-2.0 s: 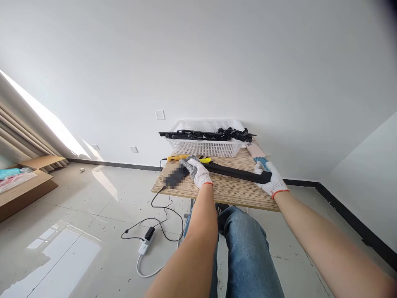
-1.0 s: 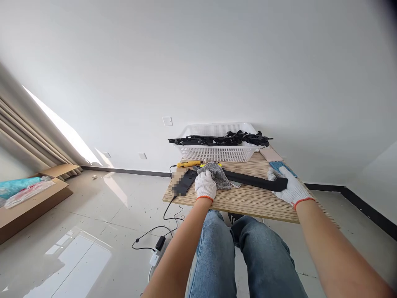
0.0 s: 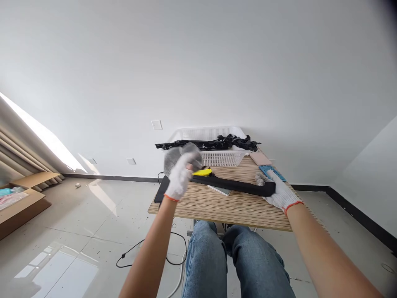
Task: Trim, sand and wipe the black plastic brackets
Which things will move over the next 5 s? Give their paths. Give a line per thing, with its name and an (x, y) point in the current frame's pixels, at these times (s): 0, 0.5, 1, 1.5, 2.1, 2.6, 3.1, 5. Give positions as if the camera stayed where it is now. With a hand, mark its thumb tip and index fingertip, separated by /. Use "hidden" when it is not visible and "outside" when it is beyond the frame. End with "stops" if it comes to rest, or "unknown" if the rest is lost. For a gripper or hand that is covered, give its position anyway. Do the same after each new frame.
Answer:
grey wiping cloth: (182, 158) (202, 180) (225, 186) (224, 186) (189, 178) (195, 179) (215, 180) (210, 183)
green and white sanding block: (219, 190) (219, 190) (258, 200) (254, 182) (252, 169) stops
left hand: (190, 167)/(193, 158) (226, 199)/(220, 180) (257, 213)/(251, 187) (253, 197)/(250, 182) (211, 181)/(207, 170) (217, 186)/(215, 173) (241, 188)/(240, 180) (247, 182)/(241, 175)
right hand: (266, 172)/(259, 172) (267, 172)/(261, 173) (267, 173)/(261, 172) (265, 173)/(260, 172) (264, 173)/(259, 172) (266, 172)/(261, 172) (277, 177)/(274, 176) unknown

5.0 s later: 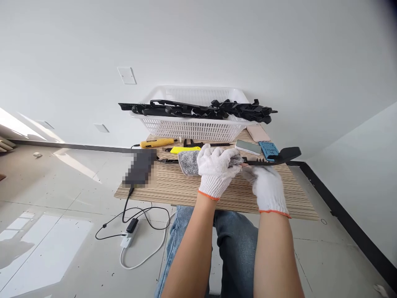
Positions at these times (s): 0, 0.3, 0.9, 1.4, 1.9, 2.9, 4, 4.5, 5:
long black plastic bracket: (228, 160) (226, 164) (222, 164) (219, 164) (220, 163) (203, 158) (197, 164) (190, 163) (169, 167)
grey wiping cloth: (195, 163) (197, 163) (227, 168) (249, 175) (251, 169) (237, 162) (247, 165) (235, 165) (223, 165)
left hand: (241, 163)/(235, 155) (243, 163)/(236, 159) (275, 177)/(268, 159) (233, 148)/(254, 140) (230, 159)/(237, 171) (189, 145)/(189, 152) (187, 143)/(186, 159) (183, 144)/(180, 160) (163, 161)/(162, 165)

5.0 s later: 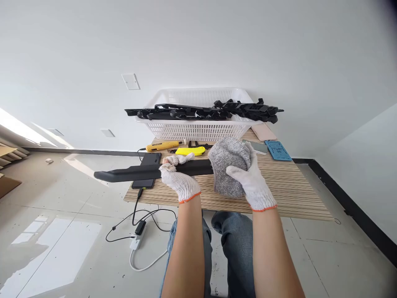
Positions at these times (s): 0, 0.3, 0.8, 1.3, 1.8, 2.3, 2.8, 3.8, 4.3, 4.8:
long black plastic bracket: (177, 170) (178, 169) (185, 171) (197, 172) (176, 173) (181, 173) (166, 174) (151, 175) (150, 176) (148, 189)
grey wiping cloth: (230, 166) (238, 160) (248, 161) (280, 166) (238, 166) (256, 162) (237, 165) (225, 175) (222, 176) (225, 182)
left hand: (171, 164)/(169, 168) (170, 164)/(169, 168) (163, 162)/(164, 171) (170, 156)/(171, 167) (152, 164)/(153, 173) (160, 165)/(159, 172) (155, 165)/(154, 174) (152, 167)/(149, 175) (138, 161)/(144, 179) (121, 166)/(139, 192)
right hand: (227, 167)/(240, 145) (238, 156)/(239, 150) (244, 158)/(246, 154) (276, 156)/(254, 149) (227, 165)/(235, 154) (266, 148)/(245, 147) (228, 164)/(234, 153) (219, 175)/(220, 163) (216, 178)/(217, 164) (217, 184)/(218, 169)

